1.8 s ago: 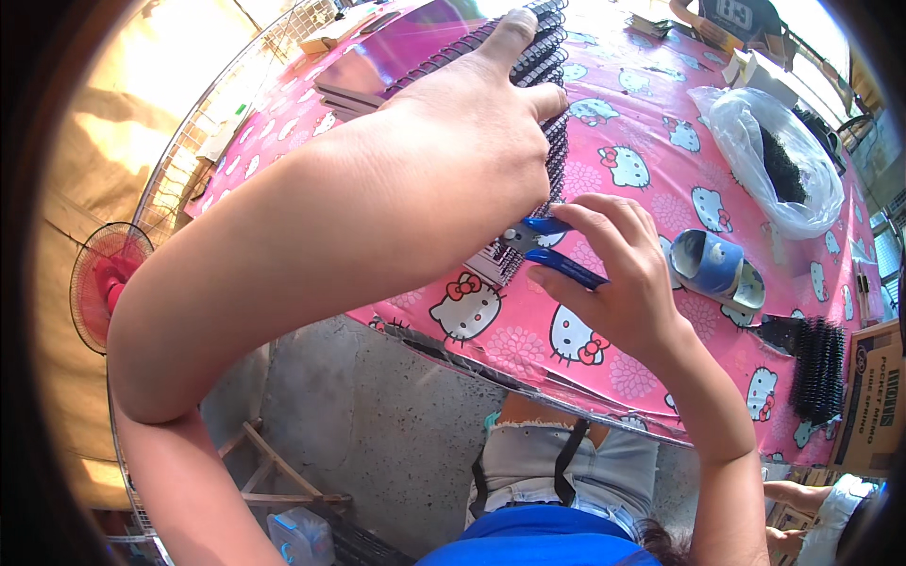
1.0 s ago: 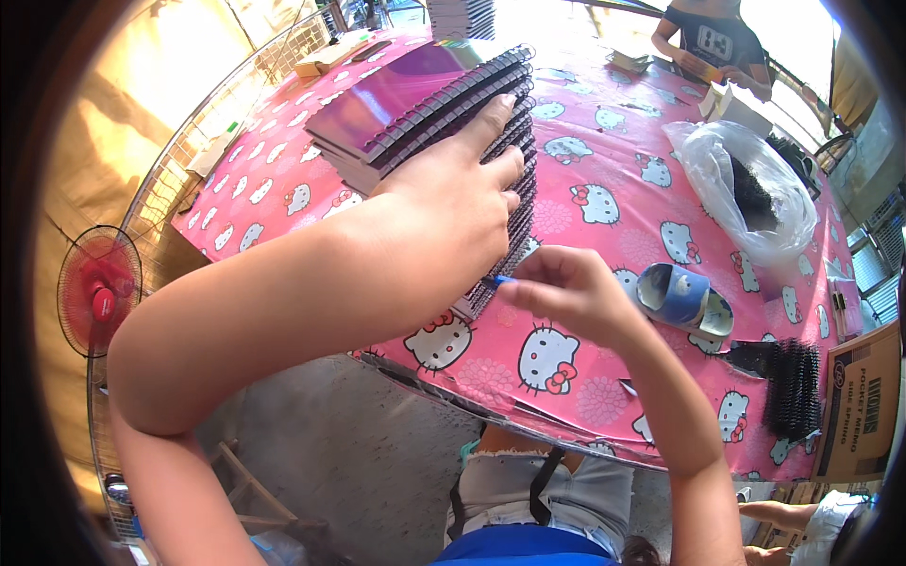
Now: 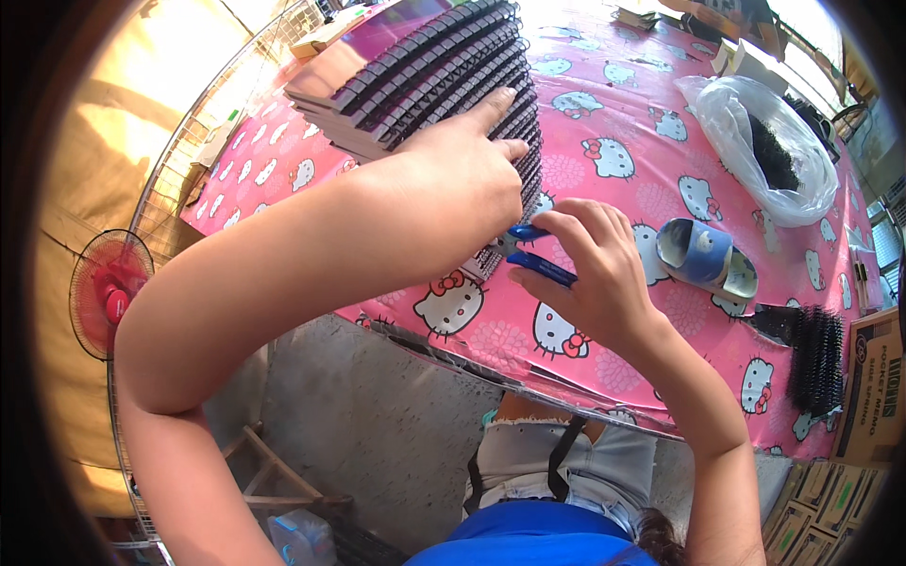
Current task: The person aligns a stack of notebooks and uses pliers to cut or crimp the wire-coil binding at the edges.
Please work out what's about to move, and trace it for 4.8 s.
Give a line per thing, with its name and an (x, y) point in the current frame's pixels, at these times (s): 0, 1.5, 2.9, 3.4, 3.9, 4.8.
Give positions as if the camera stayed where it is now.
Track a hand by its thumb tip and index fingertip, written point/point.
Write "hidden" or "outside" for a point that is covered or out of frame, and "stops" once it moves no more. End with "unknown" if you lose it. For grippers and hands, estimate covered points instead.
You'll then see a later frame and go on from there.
blue-handled cutting pliers: (534, 252) (537, 256) (516, 263) (532, 271) (533, 268) (517, 271)
stack of purple spiral notebooks: (446, 106) (440, 130) (438, 139) (434, 145) stops
left hand: (455, 218)/(475, 200) (445, 288)/(474, 223) (478, 252)/(488, 224) (484, 243)/(482, 237) (485, 253)/(488, 233) (477, 261)/(486, 237)
right hand: (522, 270)/(541, 222) (530, 276)/(544, 231) (518, 263)/(527, 252) (526, 290)/(540, 253) (518, 282)/(532, 259) (520, 278)/(531, 259)

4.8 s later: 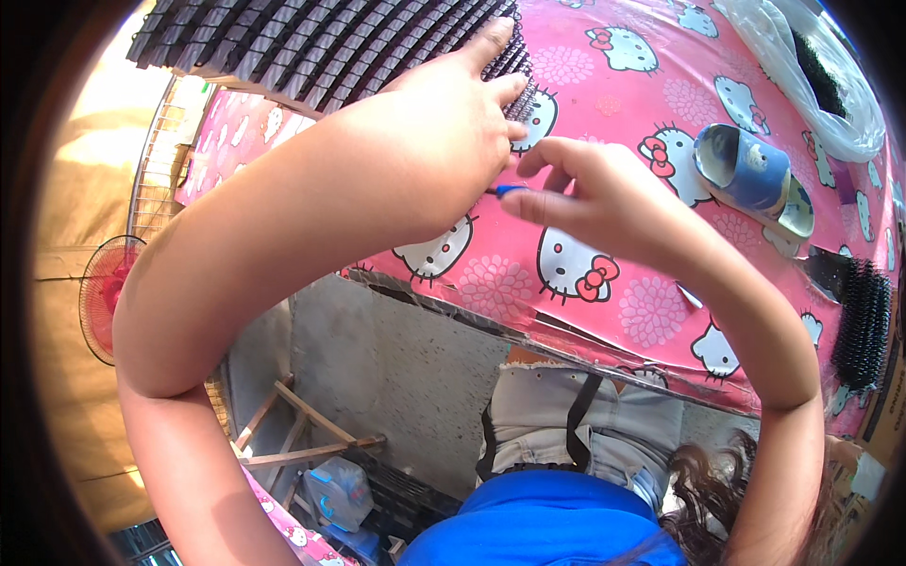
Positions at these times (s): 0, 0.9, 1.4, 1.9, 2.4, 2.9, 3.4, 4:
blue-handled cutting pliers: (511, 191) (527, 196) (541, 199) (535, 209) (542, 223) (532, 204) (539, 202) (522, 216)
stack of purple spiral notebooks: (375, 57) (369, 64) (384, 76) (390, 73) (397, 74) (406, 73) (412, 71) (396, 40)
left hand: (454, 184)/(466, 152) (476, 174)/(484, 145) (477, 189)/(475, 165) (479, 191)/(474, 174) (487, 189)/(483, 166) (469, 196)/(469, 168) (443, 198)/(473, 165) (484, 201)/(496, 171)
right hand: (514, 201)/(530, 175) (525, 212)/(535, 164) (537, 215)/(546, 167) (542, 228)/(550, 184) (514, 201)/(551, 205) (524, 210)/(546, 189) (544, 217)/(549, 167) (528, 233)/(550, 208)

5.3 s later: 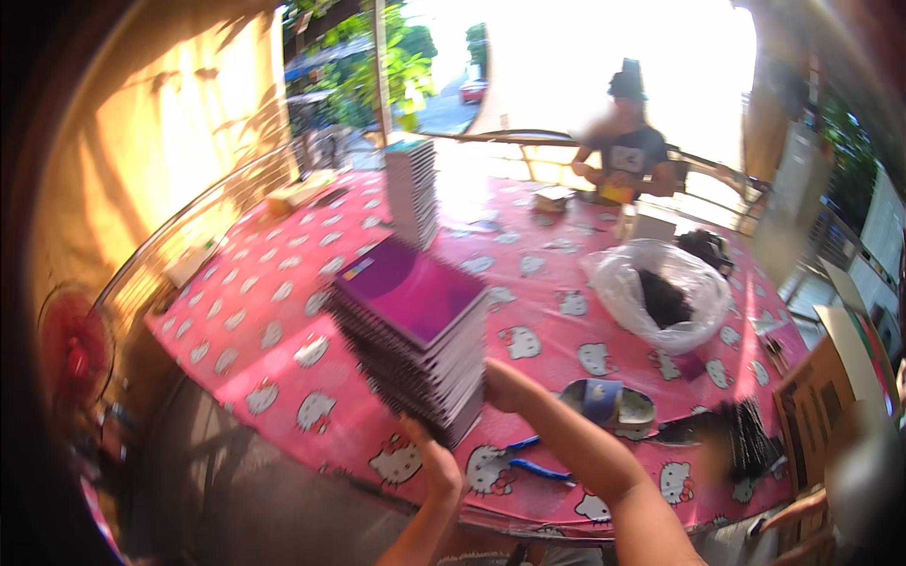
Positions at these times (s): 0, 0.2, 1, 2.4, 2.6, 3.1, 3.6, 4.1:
blue-handled cutting pliers: (532, 457) (532, 457) (532, 457) (532, 457) (532, 457) (532, 457) (524, 430) (487, 350)
stack of purple spiral notebooks: (418, 340) (427, 338) (430, 344) (413, 337) (409, 332) (405, 331) (436, 348) (423, 340)
left hand: (402, 415)/(401, 398) (345, 380)/(343, 378) (393, 410)/(407, 397) (394, 389)/(408, 371) (355, 354)/(379, 338) (313, 311)/(368, 294) (405, 377)/(354, 324) (428, 362)/(406, 346)
right hand: (458, 357)/(442, 368) (499, 366)/(483, 389) (463, 339)/(450, 347) (472, 383)/(474, 388) (500, 364)/(510, 354) (425, 375)/(487, 292) (528, 452)/(532, 418) (472, 373)/(496, 329)

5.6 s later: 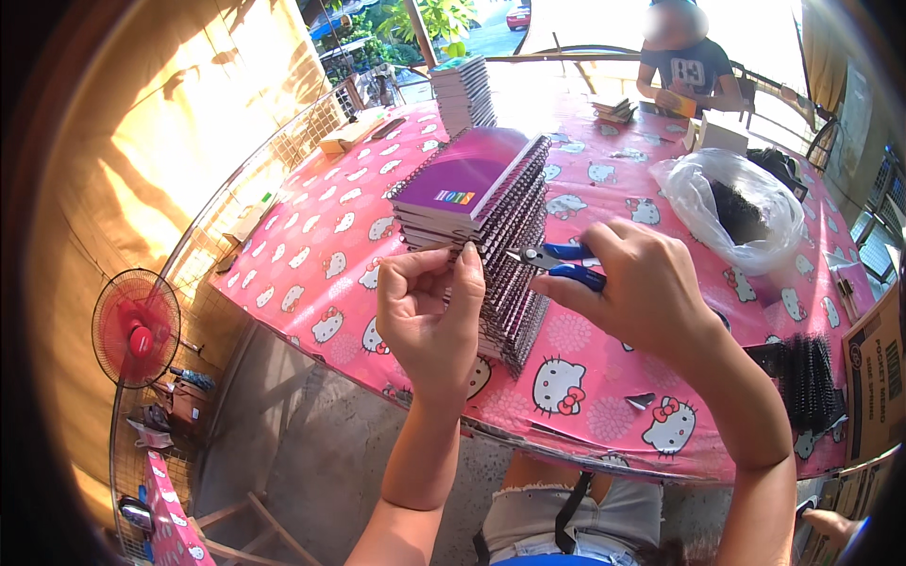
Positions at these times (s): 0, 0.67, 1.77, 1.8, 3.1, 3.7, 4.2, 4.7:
blue-handled cutting pliers: (563, 262) (544, 270) (560, 284) (557, 283) (552, 309) (539, 312) (539, 322) (538, 314)
bunch of black coil offcuts: hidden hidden hidden hidden (446, 321) (459, 327) (458, 333) (461, 341)
left hand: (473, 257)/(445, 257) (450, 267)/(444, 252) (469, 283)/(453, 285) (472, 283)/(454, 285) (479, 303)/(447, 290) (489, 310)/(457, 299) (489, 316)/(459, 310) (499, 331)/(466, 318)
right hand: (531, 282)/(593, 255) (517, 291)/(574, 263) (529, 309)/(580, 269) (527, 308)/(579, 269) (531, 331)/(574, 296) (526, 332)/(568, 304) (522, 342)/(568, 319) (529, 343)/(562, 299)

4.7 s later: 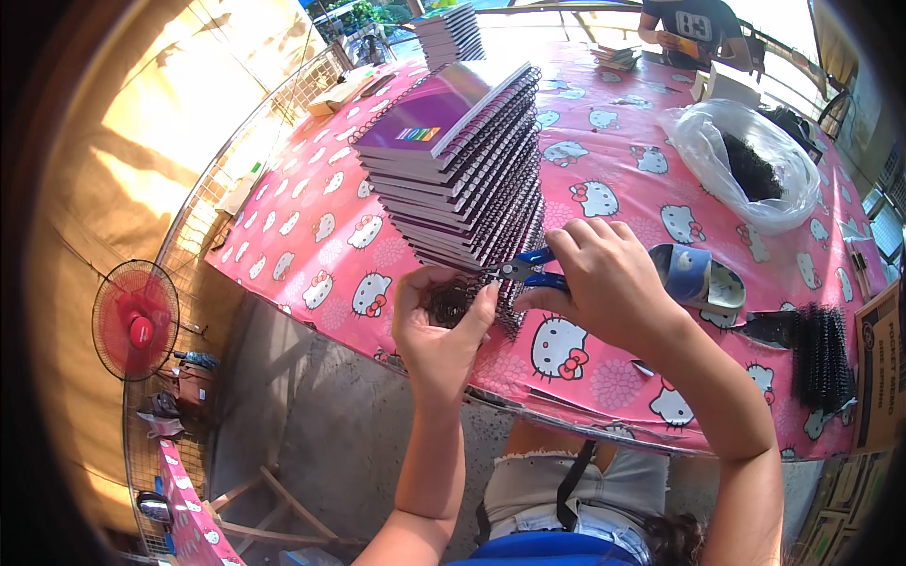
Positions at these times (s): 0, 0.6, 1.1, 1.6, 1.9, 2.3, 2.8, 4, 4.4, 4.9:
blue-handled cutting pliers: (534, 269) (549, 284) (538, 286) (554, 284) (542, 287) (542, 288) (548, 298) (554, 303) stops
bunch of black coil offcuts: (447, 301) (435, 302) (452, 304) (439, 313) (459, 312) (463, 317) (469, 318) (474, 324) stops
left hand: (489, 289)/(453, 275) (469, 282)/(438, 272) (487, 288)/(456, 276) (481, 294)/(451, 282) (491, 294)/(464, 284) (491, 299)/(468, 287) (502, 302)/(475, 289) (503, 313)/(479, 304) (495, 315)/(472, 308) (498, 318)/(472, 310)
right hand: (525, 301)/(561, 252) (528, 305)/(578, 277) (520, 310)/(567, 277) (536, 308)/(582, 283) (531, 311)/(578, 285) (533, 307)/(577, 281) (533, 314)/(581, 293) (535, 323)/(577, 295) stops

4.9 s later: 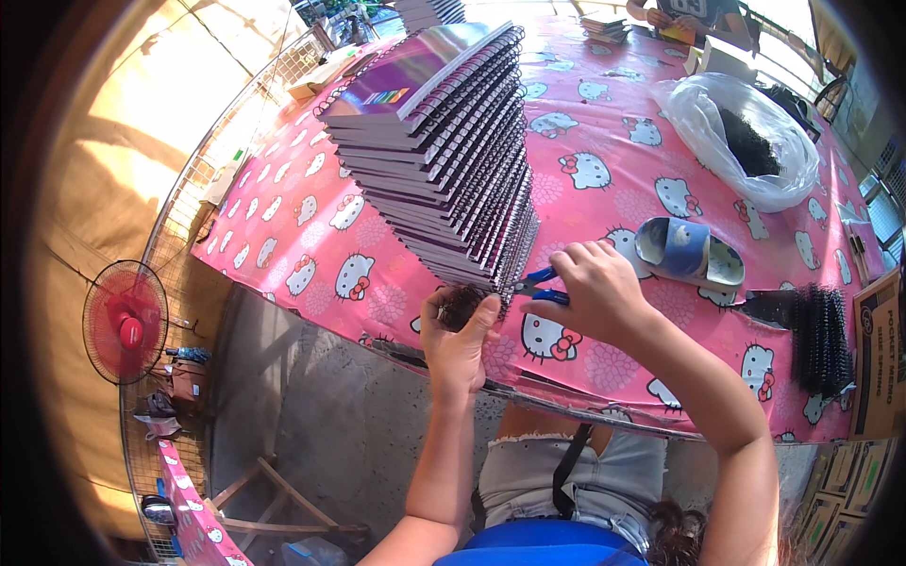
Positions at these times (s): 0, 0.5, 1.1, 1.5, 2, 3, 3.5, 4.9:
blue-handled cutting pliers: (542, 286) (536, 295) (537, 294) (537, 294) (542, 299) (551, 295) (552, 300) (655, 274)
bunch of black coil offcuts: (457, 307) (463, 307) (463, 307) (460, 309) (470, 310) (480, 309) (474, 311) (678, 135)
left hand: (486, 296)/(458, 289) (496, 302)/(462, 287) (497, 301)/(463, 285) (494, 304)/(460, 286) (502, 307)/(463, 287) (515, 312)/(468, 291) (500, 308)/(466, 291) (683, 109)/(682, 121)
right hand: (525, 303)/(565, 272) (521, 312)/(563, 289) (528, 318)/(567, 294) (525, 318)/(563, 284) (533, 322)/(570, 296) (546, 320)/(581, 289) (546, 325)/(582, 298) (679, 250)/(630, 266)

